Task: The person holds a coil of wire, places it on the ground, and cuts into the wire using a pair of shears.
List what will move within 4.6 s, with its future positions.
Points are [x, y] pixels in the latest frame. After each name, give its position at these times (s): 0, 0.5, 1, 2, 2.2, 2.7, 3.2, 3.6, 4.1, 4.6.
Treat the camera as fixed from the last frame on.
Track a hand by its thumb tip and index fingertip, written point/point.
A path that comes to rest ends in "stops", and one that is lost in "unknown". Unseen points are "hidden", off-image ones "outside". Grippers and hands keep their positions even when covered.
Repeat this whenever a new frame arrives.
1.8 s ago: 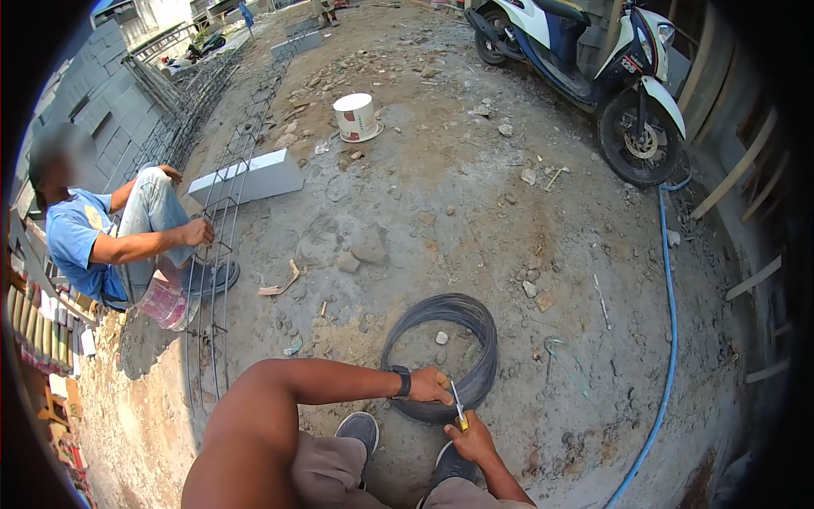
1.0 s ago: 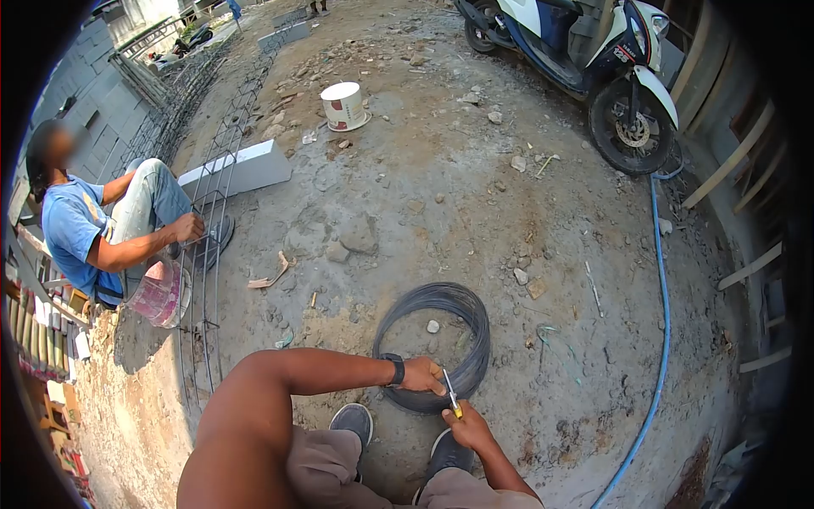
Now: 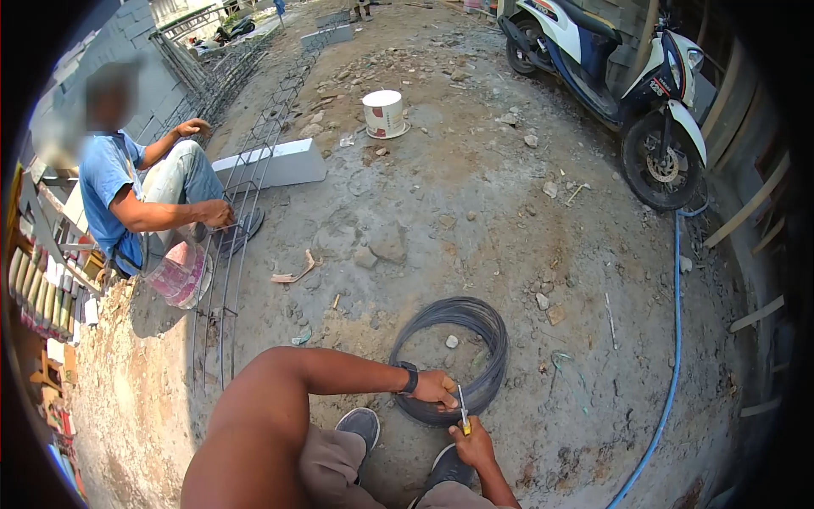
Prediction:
yellow-handled metal shears: [464, 411] [465, 409] [462, 410] [462, 401] [466, 402] [468, 410] [471, 402] [472, 396] [471, 402] [471, 404]
coil of dark gray wire: [449, 361] [448, 359] [448, 361] [464, 367] [463, 361] [458, 355] [452, 349] [443, 344] [446, 350] [445, 352]
left hand: [456, 406]/[451, 407] [457, 410]/[449, 408] [454, 405]/[448, 401] [457, 395]/[450, 401] [461, 399]/[454, 401] [461, 403]/[454, 403] [463, 403]/[455, 399] [460, 395]/[453, 390] [462, 397]/[455, 401] [459, 400]/[452, 397]
right hand: [452, 429]/[463, 426] [452, 428]/[464, 426] [449, 429]/[462, 425] [454, 428]/[467, 417] [457, 423]/[469, 422] [460, 431]/[467, 422] [464, 425]/[468, 424] [464, 411]/[474, 397] [464, 417]/[473, 403] [460, 422]/[468, 415]

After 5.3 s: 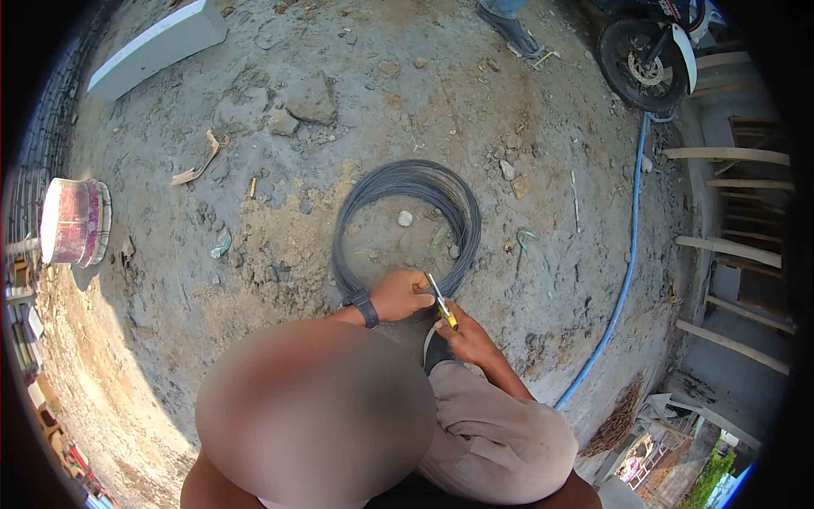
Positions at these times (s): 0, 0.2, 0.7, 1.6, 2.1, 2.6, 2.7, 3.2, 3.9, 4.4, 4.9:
right hand: [439, 325]/[445, 301] [438, 328]/[444, 303] [435, 327]/[439, 305] [431, 325]/[439, 314] [434, 325]/[439, 310] [431, 326]/[436, 306] [429, 329]/[435, 314] [432, 327]/[439, 314] [435, 330]/[437, 311] [432, 327]/[438, 319] [430, 325]/[444, 315]

